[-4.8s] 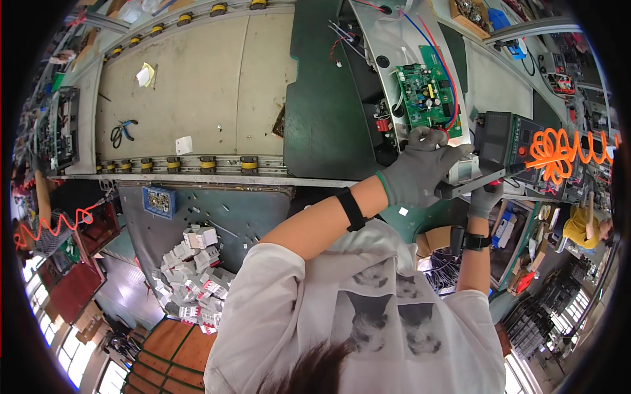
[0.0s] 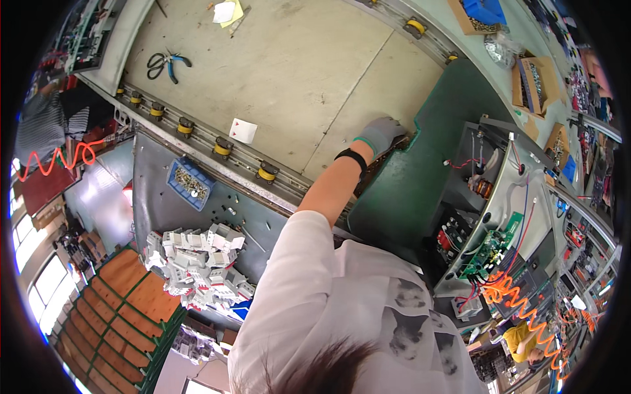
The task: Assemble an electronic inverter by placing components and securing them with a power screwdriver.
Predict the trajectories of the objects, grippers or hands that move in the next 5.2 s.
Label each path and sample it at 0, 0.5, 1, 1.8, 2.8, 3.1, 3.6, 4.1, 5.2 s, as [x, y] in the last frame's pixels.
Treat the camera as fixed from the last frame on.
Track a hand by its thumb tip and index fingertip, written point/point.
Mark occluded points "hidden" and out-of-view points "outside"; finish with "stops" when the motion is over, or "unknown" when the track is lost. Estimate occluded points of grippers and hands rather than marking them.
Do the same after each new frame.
red and grey power screwdriver: hidden hidden hidden [429, 349] [406, 317] [406, 314] [393, 326] [389, 333] [401, 328]
left hand: [396, 137]/[403, 133] [363, 128]/[374, 119] [314, 172]/[317, 170] [408, 353]/[421, 332] [377, 258]/[386, 249] [387, 278]/[394, 270] [394, 300]/[398, 297] [402, 318]/[401, 311] [442, 288]/[483, 272]

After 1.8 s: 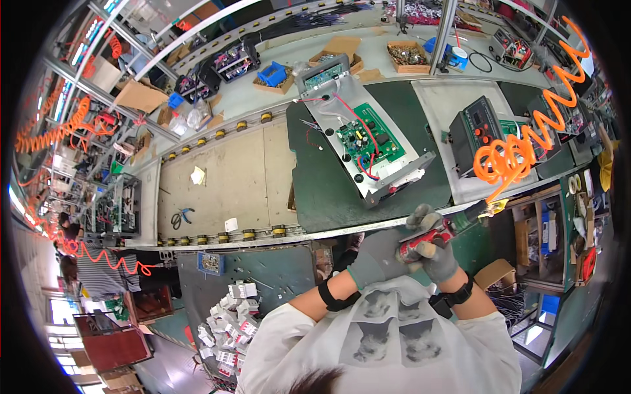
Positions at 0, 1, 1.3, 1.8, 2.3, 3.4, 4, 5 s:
open inverter chassis with green circuit board: [361, 138] [361, 138] [361, 138] [361, 138] [361, 138] [369, 145] [370, 150] [377, 151]
red and grey power screwdriver: [426, 240] [422, 261] [417, 257] [399, 270] [399, 277] [414, 267] [417, 237] [408, 222]
left hand: [423, 270]/[415, 243] [346, 238]/[348, 228] [350, 236]/[355, 229] [348, 235]/[356, 234] [362, 239]/[369, 242] [365, 190]/[366, 148] [353, 182]/[359, 165] [352, 181]/[358, 168]
right hand: [424, 249]/[427, 224] [431, 252]/[423, 268] [421, 267]/[423, 263] [403, 293]/[404, 278] [403, 296]/[406, 285] [413, 285]/[417, 284] [413, 254]/[414, 257] [403, 239]/[404, 231]

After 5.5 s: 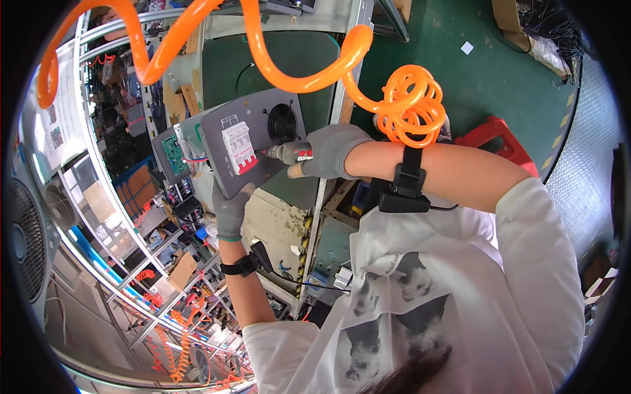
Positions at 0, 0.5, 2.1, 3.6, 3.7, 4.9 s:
open inverter chassis with green circuit board: [235, 141] [231, 142] [204, 167] [207, 153] [207, 154] [212, 150]
red and grey power screwdriver: [293, 152] [292, 153] [351, 200] [287, 150] [287, 149] outside
left hand: [249, 186]/[234, 165] [251, 184]/[236, 166] [286, 206]/[298, 201] [252, 154]/[237, 155] [252, 154]/[237, 154] [250, 158]/[244, 162]
right hand: [297, 175]/[328, 161] [302, 180]/[329, 155] [365, 228]/[375, 182] [295, 181]/[313, 140] [297, 181]/[314, 140] [434, 13]/outside

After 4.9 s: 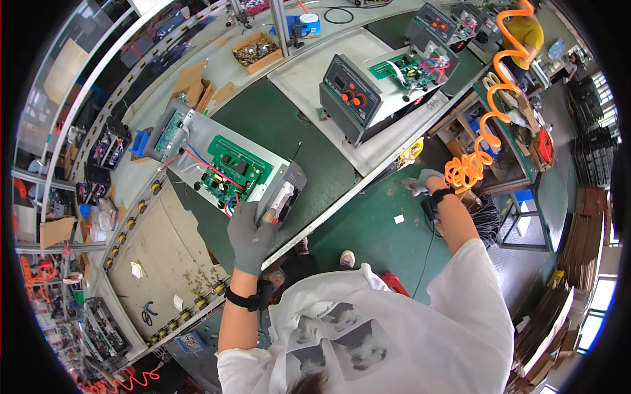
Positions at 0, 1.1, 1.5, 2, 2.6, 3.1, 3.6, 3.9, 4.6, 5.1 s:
red and grey power screwdriver: [418, 186] [410, 172] [407, 173] hidden hidden hidden hidden hidden hidden hidden
red and blue wire pair: [212, 169] [212, 169] [212, 169] [212, 169] [212, 169] [212, 169] [212, 169] [212, 169] [209, 157] [196, 194]
short black cable: [297, 151] [297, 151] [297, 151] [297, 151] [256, 165] [253, 180] [285, 162] [285, 163] hidden hidden
left hand: [272, 213]/[260, 210] [278, 219]/[267, 216] [278, 223]/[268, 217] [279, 226]/[275, 214] [244, 187]/[237, 174] [251, 188]/[246, 181] [241, 210]/[217, 199] [247, 211]/[222, 199] [234, 216]/[220, 206] [255, 223]/[260, 211]
right hand: [415, 197]/[423, 188] [417, 174]/[424, 165] [413, 176]/[418, 167] [332, 158]/[335, 168] [264, 167]/[265, 170] [252, 182]/[249, 175] [275, 165]/[279, 161] [278, 166]/[280, 161] [228, 162]/[241, 151] [213, 154]/[221, 159]

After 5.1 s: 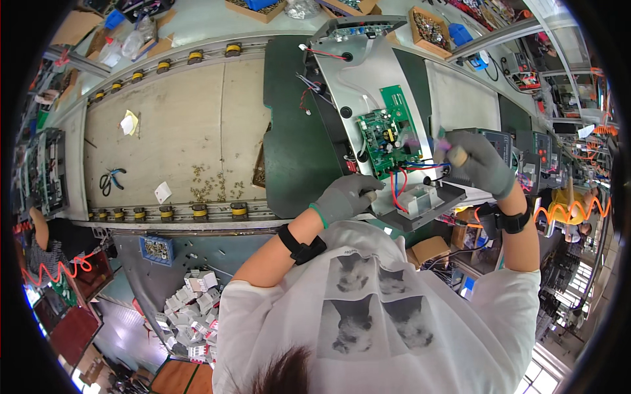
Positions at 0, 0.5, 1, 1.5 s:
red and blue wire pair: [422, 165] [425, 165] [415, 165] [393, 183]
left hand: [372, 195]/[378, 185] [378, 201]/[374, 192] [376, 196]/[363, 189] [368, 193]/[375, 183]
right hand: [456, 146]/[447, 151] [443, 189]/[440, 185] [427, 199]/[425, 192] [424, 193]/[419, 191]

